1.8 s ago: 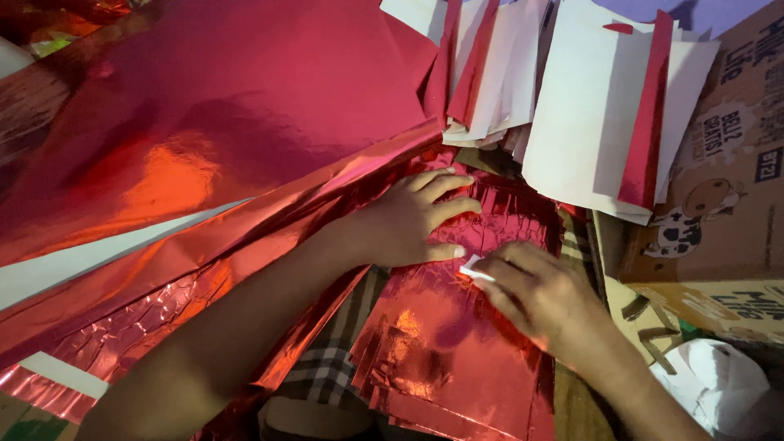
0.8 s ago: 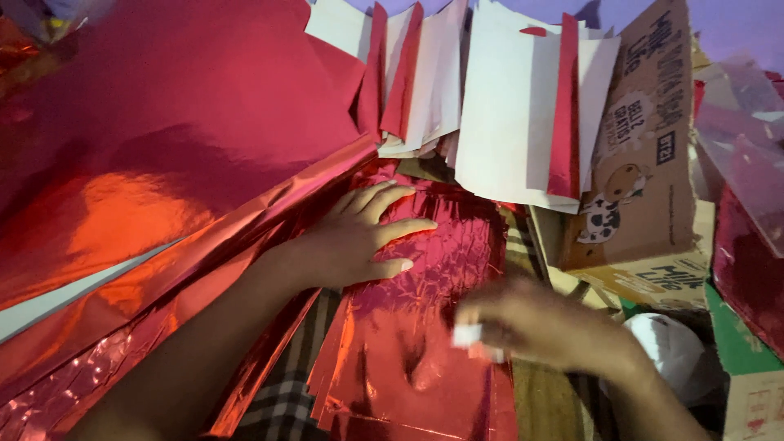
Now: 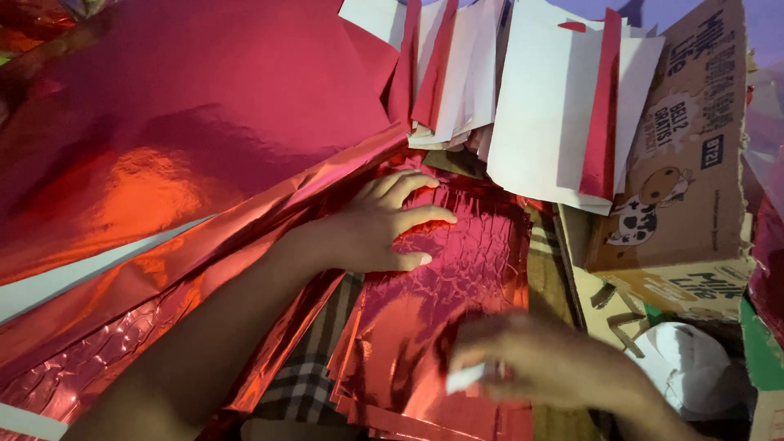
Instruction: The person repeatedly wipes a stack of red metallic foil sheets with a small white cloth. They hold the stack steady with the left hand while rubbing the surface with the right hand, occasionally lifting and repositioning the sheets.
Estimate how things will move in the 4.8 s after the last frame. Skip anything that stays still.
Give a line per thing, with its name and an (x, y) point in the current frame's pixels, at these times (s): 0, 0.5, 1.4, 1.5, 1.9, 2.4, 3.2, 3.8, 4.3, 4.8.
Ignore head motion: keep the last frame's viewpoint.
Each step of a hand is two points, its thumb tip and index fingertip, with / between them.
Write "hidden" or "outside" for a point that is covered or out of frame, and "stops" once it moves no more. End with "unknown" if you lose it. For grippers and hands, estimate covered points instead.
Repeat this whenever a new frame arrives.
small white cloth: (467, 377) (417, 236) (433, 313) (401, 376) (493, 292) (505, 257) (374, 353) (416, 398) (469, 408) (476, 218)
left hand: (426, 261)/(454, 222) (422, 282)/(446, 211) (430, 252)/(449, 208) (432, 254)/(448, 208) (429, 246)/(446, 204) (425, 247)/(444, 205) (409, 226)/(443, 199) (413, 227)/(444, 202) (418, 231)/(444, 202) (422, 240)/(444, 201)
right hand: (480, 392)/(454, 387) (415, 305)/(403, 247) (433, 322)/(417, 303) (394, 392)/(387, 385) (488, 302)/(483, 294) (519, 273)/(500, 253) (375, 394)/(363, 375) (411, 410)/(397, 412) (471, 416)/(468, 420) (481, 255)/(474, 215)

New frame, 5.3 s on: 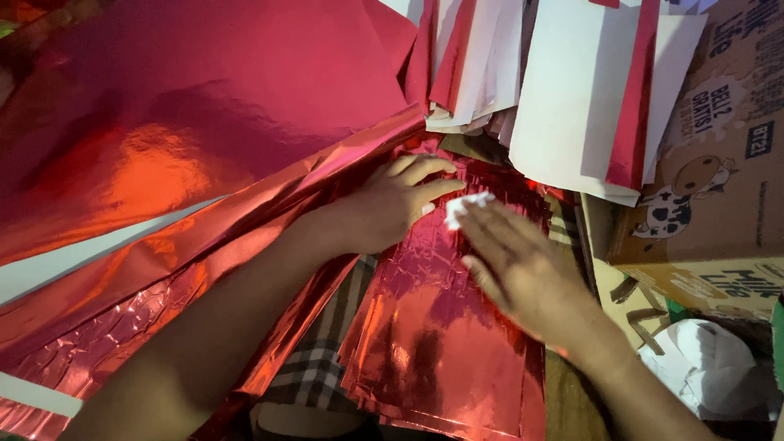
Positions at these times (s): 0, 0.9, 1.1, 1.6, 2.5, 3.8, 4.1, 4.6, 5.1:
small white cloth: (466, 208) (424, 383) (482, 388) (512, 239) (527, 243) (505, 211) (513, 214) (520, 206) (487, 235)
red foil sheet with white back: (579, 92) (579, 92) (579, 92) (579, 92) (566, 130) (483, 319) (461, 321) (451, 310) (446, 302)
left hand: (416, 207)/(465, 185) (446, 237)/(461, 187) (448, 237)/(461, 183) (448, 237)/(461, 183) (452, 238)/(461, 187) (451, 214)/(457, 197) (456, 253)/(460, 196) (432, 219)/(461, 188) (443, 239)/(467, 186)
right hand: (465, 261)/(454, 218) (417, 402)/(408, 388) (490, 405)/(471, 404) (512, 245)/(511, 230) (555, 217)/(560, 198) (499, 240)/(503, 229) (519, 214)/(508, 198) (529, 223)/(523, 194) (494, 240)/(488, 225)

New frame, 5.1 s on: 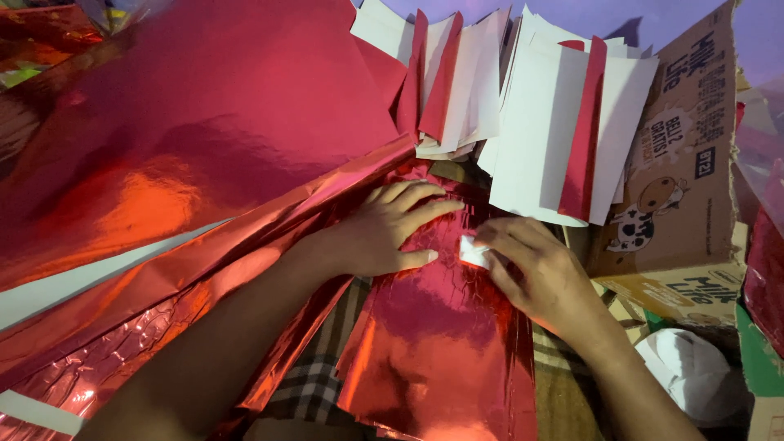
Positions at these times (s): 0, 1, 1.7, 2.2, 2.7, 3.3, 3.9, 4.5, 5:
small white cloth: (474, 251) (443, 220) (455, 237) (462, 250) (471, 299) (481, 350) (510, 314) (477, 240) (404, 384)
left hand: (435, 256)/(456, 207) (443, 273)/(445, 208) (435, 236)/(441, 214) (423, 224)/(458, 199) (410, 227)/(456, 216) (442, 266)/(453, 212) (443, 261)/(455, 209) (442, 257)/(455, 211) (437, 255)/(453, 210)
right hand: (481, 256)/(475, 242) (458, 256)/(441, 228) (471, 265)/(447, 240) (476, 267)/(460, 252) (482, 311)/(456, 313) (496, 362)/(478, 374) (517, 325)/(499, 319) (489, 249)/(471, 235) (404, 433)/(385, 419)

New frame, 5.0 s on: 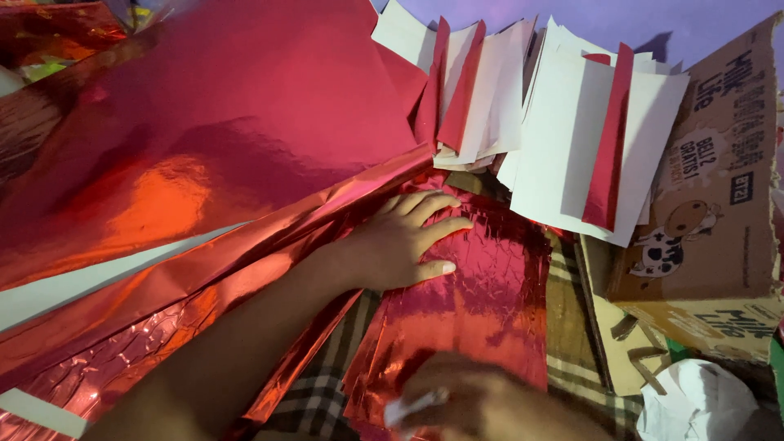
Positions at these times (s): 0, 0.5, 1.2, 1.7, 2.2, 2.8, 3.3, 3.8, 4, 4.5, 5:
small white cloth: (413, 407) (466, 245) (491, 225) (507, 249) (467, 340) (515, 301) (489, 277) (468, 295) (528, 260) (572, 227) (621, 356)
red foil sheet with white back: (595, 149) (595, 149) (595, 149) (595, 149) (595, 149) (595, 149) (595, 149) (595, 149) (595, 149) (580, 150) (579, 246)
left hand: (450, 269)/(468, 223) (454, 301)/(470, 215) (454, 305)/(460, 210) (440, 246)/(461, 216) (436, 246)/(458, 216) (437, 249)/(456, 214) (438, 246)/(456, 213) (439, 244)/(457, 212) (440, 245)/(458, 213) (442, 245)/(461, 215) (441, 244)/(453, 216)
right hand: outside (473, 295)/(462, 248) (484, 280)/(486, 223) (523, 285)/(499, 252) (475, 359)/(456, 358) (512, 317)/(502, 314) (487, 293)/(485, 283) (472, 307)/(467, 297) (506, 270)/(506, 249) (547, 222)/(543, 215) (656, 252)/(645, 280)

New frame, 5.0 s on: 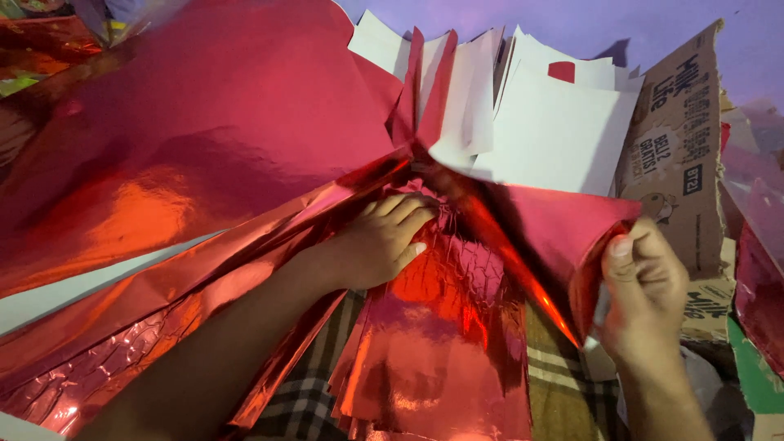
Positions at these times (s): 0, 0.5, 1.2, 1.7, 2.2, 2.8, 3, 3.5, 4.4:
small white cloth: (593, 339) (572, 314) (545, 283) (520, 280) (497, 279) (518, 277) (509, 283) (478, 274) (486, 274)
red foil sheet with white back: (551, 239) (426, 358) (415, 336) (412, 328) (432, 332) (433, 321) stops
left hand: (423, 244)/(434, 217) (424, 241)/(443, 218) (426, 242)/(442, 214) (431, 260)/(444, 219) (440, 280)/(440, 213) (436, 273)/(444, 217) stops
right hand: (619, 239)/(612, 267) (484, 274)/(492, 291) (503, 295)/(481, 253) (490, 270)/(494, 240) (479, 286)/(464, 247) (534, 257)/(504, 239) (514, 292)/(488, 241) (483, 278)/(477, 251) (480, 280)/(484, 236)

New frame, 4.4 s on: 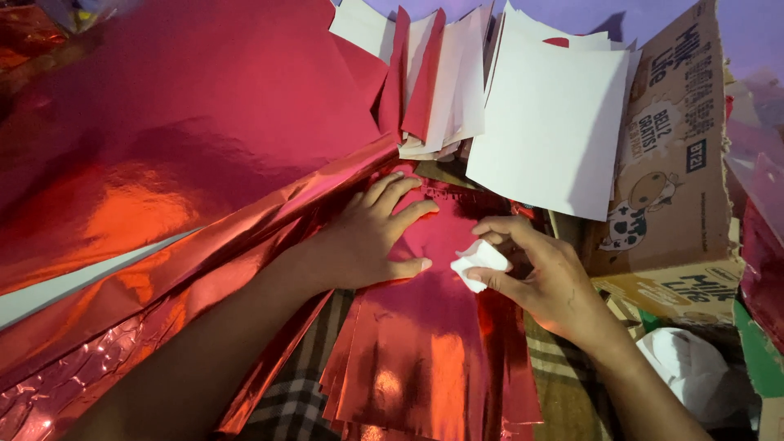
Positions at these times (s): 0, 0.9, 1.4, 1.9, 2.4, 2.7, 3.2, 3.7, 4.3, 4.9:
small white cloth: (480, 263) (477, 255) (484, 248) (469, 250) (502, 253) (463, 268) (460, 272) (467, 279) (456, 272) (462, 277)
left hand: (425, 268)/(434, 207) (426, 264)/(434, 207) (432, 285)/(440, 211) (431, 286)/(441, 216) (433, 283)/(441, 215) (434, 280)/(444, 212) (437, 284)/(449, 214) (437, 283)/(449, 212) (434, 285)/(449, 213) (433, 292)/(449, 214)
right hand: (473, 269)/(477, 224) (468, 278)/(467, 237) (476, 248)/(477, 229) (474, 256)/(467, 232) (493, 256)/(490, 242) (461, 285)/(449, 265) (477, 279)/(460, 272) (473, 291)/(463, 281) (471, 274)/(448, 264) (463, 286)/(444, 273)

